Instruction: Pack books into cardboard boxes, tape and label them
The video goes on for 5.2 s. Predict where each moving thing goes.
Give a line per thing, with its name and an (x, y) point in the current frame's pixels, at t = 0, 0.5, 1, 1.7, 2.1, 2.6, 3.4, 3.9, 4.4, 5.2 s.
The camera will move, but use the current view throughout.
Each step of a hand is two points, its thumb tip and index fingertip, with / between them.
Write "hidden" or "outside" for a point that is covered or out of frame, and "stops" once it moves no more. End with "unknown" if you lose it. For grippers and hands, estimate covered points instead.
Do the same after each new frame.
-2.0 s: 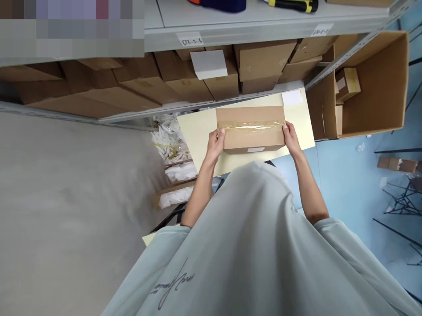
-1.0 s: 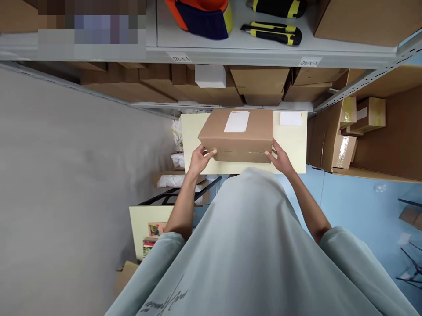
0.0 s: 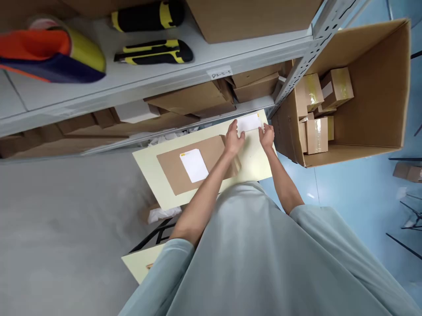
white shipping label with yellow corner: (249, 123) (248, 123) (250, 119) (267, 115) (288, 117) (239, 135) (115, 215) (62, 240) (61, 244) (101, 235)
left hand: (244, 130)/(240, 120) (241, 133)/(242, 132) unknown
right hand: (260, 127)/(262, 123) (258, 127)/(259, 123) (247, 119)/(251, 117) (273, 107)/(272, 112) (293, 113)/(286, 115) (233, 160)/(233, 154) (118, 243)/(128, 199) (50, 285)/(76, 222) (71, 268)/(93, 214) (110, 258)/(116, 216)

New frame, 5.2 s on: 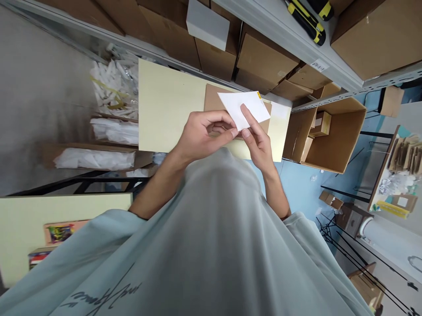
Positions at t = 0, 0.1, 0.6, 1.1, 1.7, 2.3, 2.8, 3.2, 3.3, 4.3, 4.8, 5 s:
white shipping label with yellow corner: (245, 109) (247, 110) (249, 116) (235, 122) (217, 129) (197, 126) (212, 132) (224, 121) (226, 115) (246, 114) stops
label backing paper: hidden hidden hidden hidden (215, 130) (107, 66) (12, 10) hidden hidden hidden hidden hidden
left hand: (245, 133)/(236, 132) (247, 135)/(238, 133) (252, 138)/(242, 137) (247, 136)/(239, 137) (213, 132)/(209, 133) unknown
right hand: (242, 131)/(233, 106) (243, 131)/(235, 108) (243, 132)/(239, 111) (238, 139)/(242, 127) (221, 128)/(225, 133) (207, 124)/(214, 134) (223, 136)/(227, 143) (232, 128)/(235, 133) (226, 138)/(227, 137) (258, 124)/(255, 128) (253, 119)/(249, 125) (254, 115)/(250, 121)

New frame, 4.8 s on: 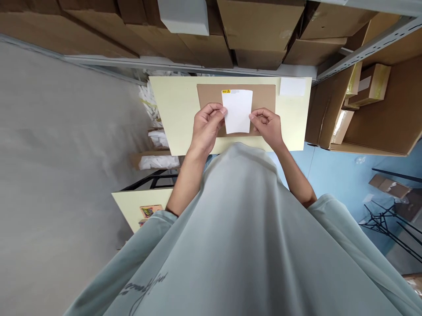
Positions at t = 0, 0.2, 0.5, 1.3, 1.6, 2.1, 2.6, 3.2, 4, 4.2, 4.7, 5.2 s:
left hand: (228, 105)/(221, 112) (228, 101)/(219, 107) (227, 100)/(219, 104) (231, 105)/(220, 108) (231, 104)/(220, 107) (230, 103)/(221, 107) (232, 110)/(227, 106) (236, 116)/(228, 106) (232, 89)/(228, 96) (233, 95)/(226, 91) (238, 114)/(235, 96) (223, 124)/(220, 107)
right hand: (248, 112)/(248, 118) (247, 108)/(248, 113) (248, 107)/(250, 110) (242, 107)/(247, 113) (241, 109)/(246, 113) (244, 108)/(248, 113) (245, 110)/(248, 112) (244, 109)/(249, 112) (246, 87)/(252, 102) (243, 97)/(249, 104) (236, 112)/(238, 96) (249, 126)/(251, 109)

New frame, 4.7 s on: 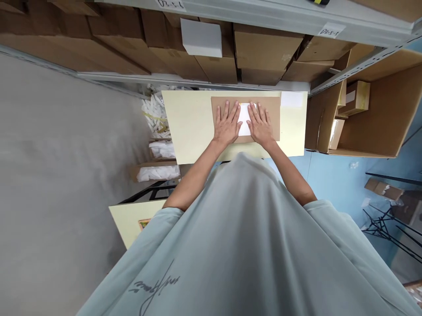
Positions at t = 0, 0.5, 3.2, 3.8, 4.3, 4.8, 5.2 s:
taped brown cardboard box: (246, 118) (246, 118) (359, 129) (347, 134) stops
left hand: (247, 122)/(244, 107) (233, 131)/(230, 116) unknown
right hand: (245, 120)/(246, 106) (256, 132)/(258, 118) (377, 141)/(364, 143) (403, 164)/(386, 160) (340, 199)/(328, 190) (213, 278)/(212, 262) (148, 277)/(157, 263)

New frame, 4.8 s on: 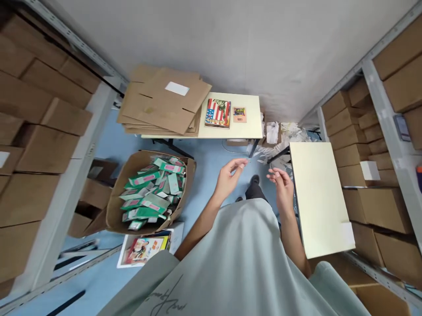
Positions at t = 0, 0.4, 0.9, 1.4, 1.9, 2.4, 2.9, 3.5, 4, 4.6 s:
small pink book: (239, 114) (239, 114) (236, 119) (241, 126) (273, 134) (313, 172) (338, 179) (352, 170) (350, 171) (360, 169)
left hand: (246, 163)/(247, 162) (239, 123)/(240, 125) (237, 120)/(235, 119) (244, 123)/(241, 126) (272, 132)/(268, 135) (322, 166)/(318, 167) (351, 171)/(339, 172) (352, 169)/(348, 168) (351, 161)/(339, 163) (355, 166)/(352, 166)
right hand: (276, 172)/(272, 170) (251, 122)/(248, 126) (242, 116)/(242, 118) unknown

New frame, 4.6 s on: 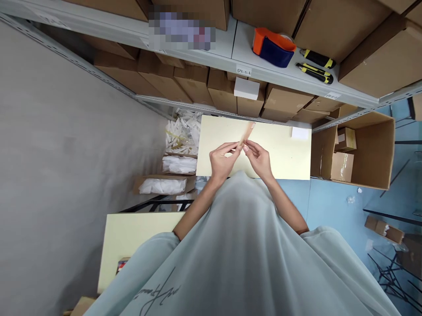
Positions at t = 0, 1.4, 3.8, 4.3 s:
small pink book: (247, 133) (257, 148) (200, 138) (200, 138)
translucent white packing bag: (162, 186) (162, 186) hidden (137, 188)
left hand: (242, 147)/(242, 143) (252, 155)/(247, 149) unknown
right hand: (244, 147)/(244, 142) (262, 150)/(255, 152) (179, 185)/(181, 185) (161, 186)/(167, 183)

